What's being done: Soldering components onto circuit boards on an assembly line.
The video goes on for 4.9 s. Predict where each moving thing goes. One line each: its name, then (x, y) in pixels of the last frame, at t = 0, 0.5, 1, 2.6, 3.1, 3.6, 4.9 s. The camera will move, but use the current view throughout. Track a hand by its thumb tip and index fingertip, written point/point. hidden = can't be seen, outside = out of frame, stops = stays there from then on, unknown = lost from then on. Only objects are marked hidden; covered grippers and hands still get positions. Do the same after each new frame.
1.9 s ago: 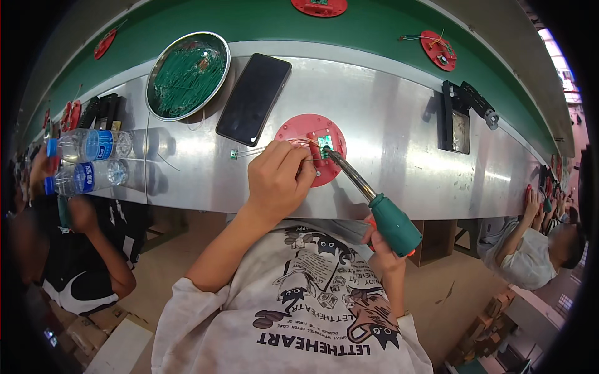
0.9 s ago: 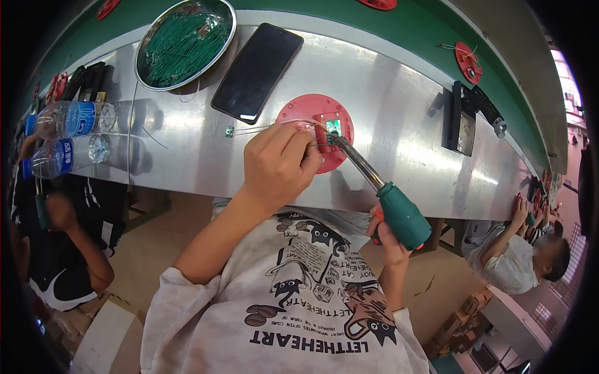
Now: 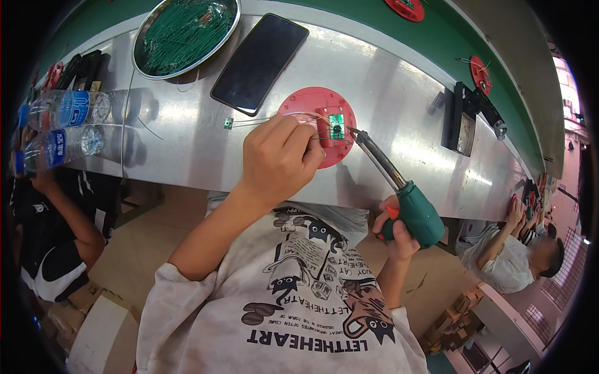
green soldering gun: (416, 212) (421, 200) (422, 202) (422, 215) (456, 239) (463, 262) (442, 190)
red disc with circuit board: (316, 127) (316, 127) (316, 127) (342, 123) outside outside outside
red disc with circuit board: (404, 7) (404, 7) (404, 7) (404, 7) (404, 7) (483, 65) (331, 116)
left hand: (311, 138)/(311, 135) (297, 144)/(313, 126) (314, 145)/(326, 129) (323, 143)/(329, 120) (389, 27)/(415, 13) (465, 58)/(459, 44) (326, 108)/(321, 101)
right hand: (396, 225)/(395, 191) (408, 216)/(393, 195) (406, 218)/(392, 196) (405, 223)/(398, 200) (444, 234)/(448, 216) (455, 236)/(446, 230) (429, 194)/(423, 177)

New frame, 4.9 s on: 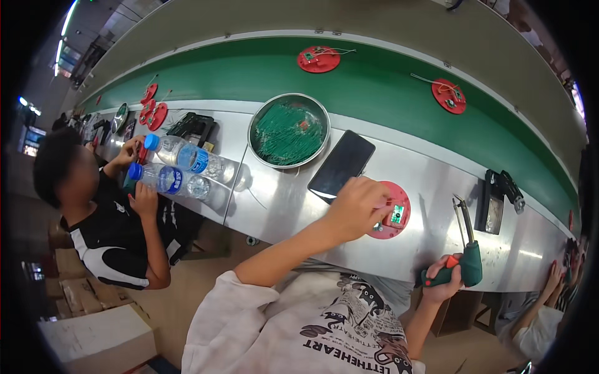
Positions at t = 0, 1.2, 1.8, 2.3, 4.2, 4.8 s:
green soldering gun: (470, 262) (439, 275) (427, 284) (429, 281) (436, 281) (463, 278)
red disc with circuit board: (385, 209) (383, 207) (383, 207) (383, 207) (383, 207) (403, 205)
left hand: (383, 203)/(380, 197) (370, 207)/(373, 203) (379, 215)/(380, 212) (380, 214)/(381, 211) unknown
right hand: (459, 266)/(456, 253) (424, 277)/(426, 261) (407, 286)/(412, 276) (407, 285)/(413, 277) (415, 286)/(421, 267) (448, 282)/(447, 266)

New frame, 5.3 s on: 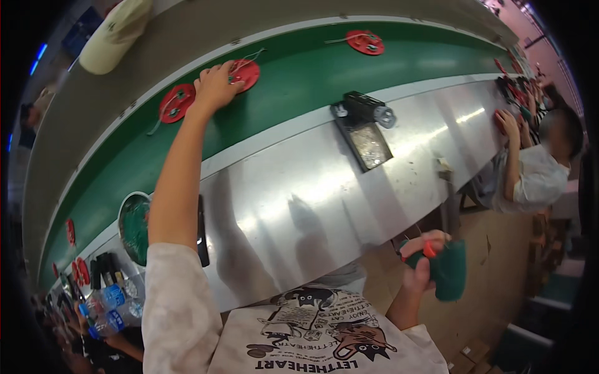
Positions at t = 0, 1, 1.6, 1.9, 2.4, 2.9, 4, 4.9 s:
green soldering gun: (449, 266) (407, 249) (380, 223) (376, 220) (376, 219) (377, 220) (344, 268) (347, 264)
red disc with circuit board: (241, 76) (248, 247) (242, 250) (239, 245) stops
left hand: (238, 81)/(230, 64) (233, 242)/(242, 231) (239, 243)/(237, 231) (153, 223)/(152, 218) (147, 227)/(147, 224) (132, 226)/(133, 222) (243, 256)/(239, 253) (246, 254)/(243, 247)
right hand: (417, 260)/(424, 241) (382, 249)/(384, 236) (363, 236)/(357, 222) (361, 231)/(356, 217) (360, 232)/(355, 218) (360, 233)/(355, 218) (324, 282)/(323, 270) (328, 276)/(323, 265)

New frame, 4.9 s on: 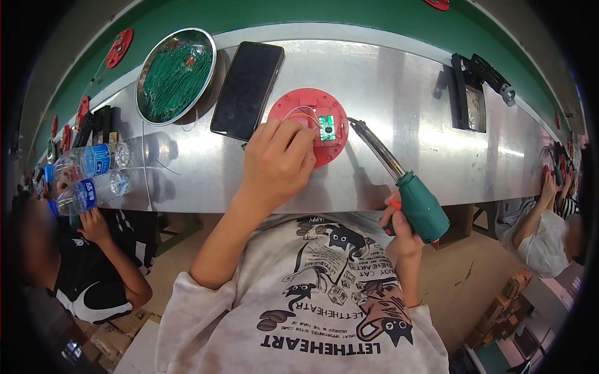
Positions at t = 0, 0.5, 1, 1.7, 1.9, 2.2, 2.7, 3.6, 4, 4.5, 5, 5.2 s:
green soldering gun: (420, 206) (409, 210) (401, 208) (410, 206) (410, 206) (410, 207) (405, 210) (420, 207) (443, 200) (457, 192) (452, 187) (454, 197)
red disc with circuit board: (309, 128) (309, 128) (309, 128) (309, 128) (309, 128) (309, 128) (309, 128) (309, 128) (312, 130) (370, 27) outside outside
red disc with circuit board: (119, 48) (119, 48) (119, 48) (119, 48) (119, 48) (119, 48) (119, 48) (119, 48) (119, 48) (119, 48) outside outside
left hand: (307, 146)/(312, 135) (307, 140)/(308, 134) (307, 140)/(306, 136) (306, 138)/(304, 134) (303, 138)/(301, 133) (292, 141)/(293, 132) (303, 148)/(310, 133) (304, 147)/(310, 132) (306, 148)/(314, 132) (346, 54)/(353, 21) outside (297, 3)/outside
right hand: (392, 211)/(393, 196) (382, 216)/(383, 201) (373, 217)/(378, 208) (383, 220)/(388, 190) (382, 218)/(387, 191) (382, 218)/(385, 193) (377, 220)/(379, 204) (392, 218)/(392, 192) (416, 206)/(414, 185) (438, 189)/(431, 175) (437, 187)/(431, 177) (441, 192)/(439, 181)

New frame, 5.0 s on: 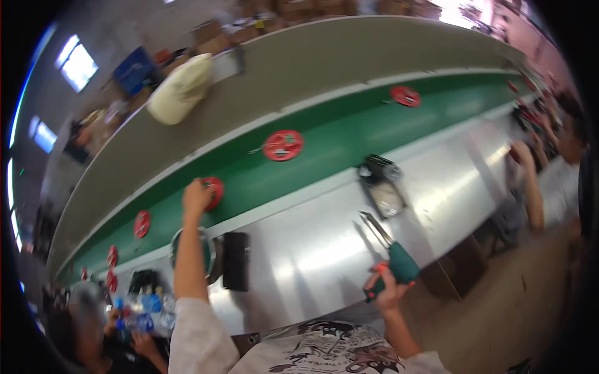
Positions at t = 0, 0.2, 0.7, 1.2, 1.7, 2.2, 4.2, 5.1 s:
green soldering gun: (401, 262) (406, 268) (400, 258) (403, 256) (404, 253) (410, 258) (362, 299) (353, 304)
red disc with circuit board: (210, 193) (240, 192) (281, 270) (277, 274) stops
left hand: (212, 188)/(201, 186) (246, 193)/(240, 180) (285, 267)/(283, 259) (210, 247)/(207, 246) (200, 245)/(198, 244) (204, 255)/(203, 251) (279, 278)/(277, 273) (281, 279)/(280, 276)
right hand: (385, 270)/(380, 265) (391, 271)/(387, 264) (387, 264)/(380, 262) (394, 261)/(386, 259) (395, 258)/(388, 257) (400, 262)/(389, 261) (347, 312)/(346, 293) (339, 316)/(338, 304)

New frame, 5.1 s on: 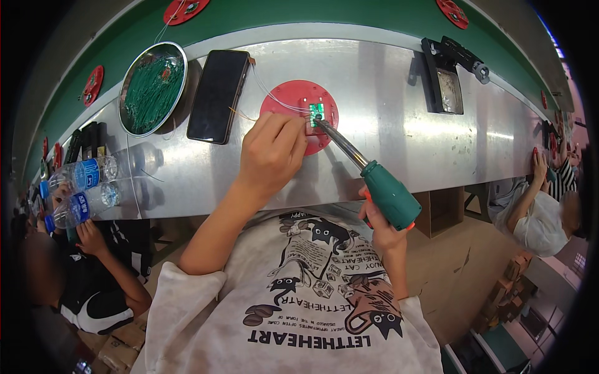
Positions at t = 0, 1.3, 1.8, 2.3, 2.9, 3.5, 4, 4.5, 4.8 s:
green soldering gun: (388, 194) (485, 188) (494, 223) (459, 183) (455, 175) (460, 171) (458, 167) stops
red disc with circuit board: (299, 118) (299, 118) (299, 118) (306, 115) outside stops
red disc with circuit board: (185, 8) (185, 8) (185, 8) (185, 8) outside (289, 130) (281, 126) stops
left hand: (301, 129)/(302, 123) (298, 128)/(300, 123) (297, 124)/(301, 120) (308, 130)/(314, 91) outside (275, 123)/(264, 114) (172, 82)/(169, 79) (156, 74)/(156, 75) (155, 72)/(158, 69)
right hand: (365, 204)/(367, 186) (476, 197)/(479, 190) (476, 198)/(480, 194) (439, 181)/(444, 166) (436, 173)/(439, 159) (442, 168)/(442, 158) (441, 166)/(440, 156) stops

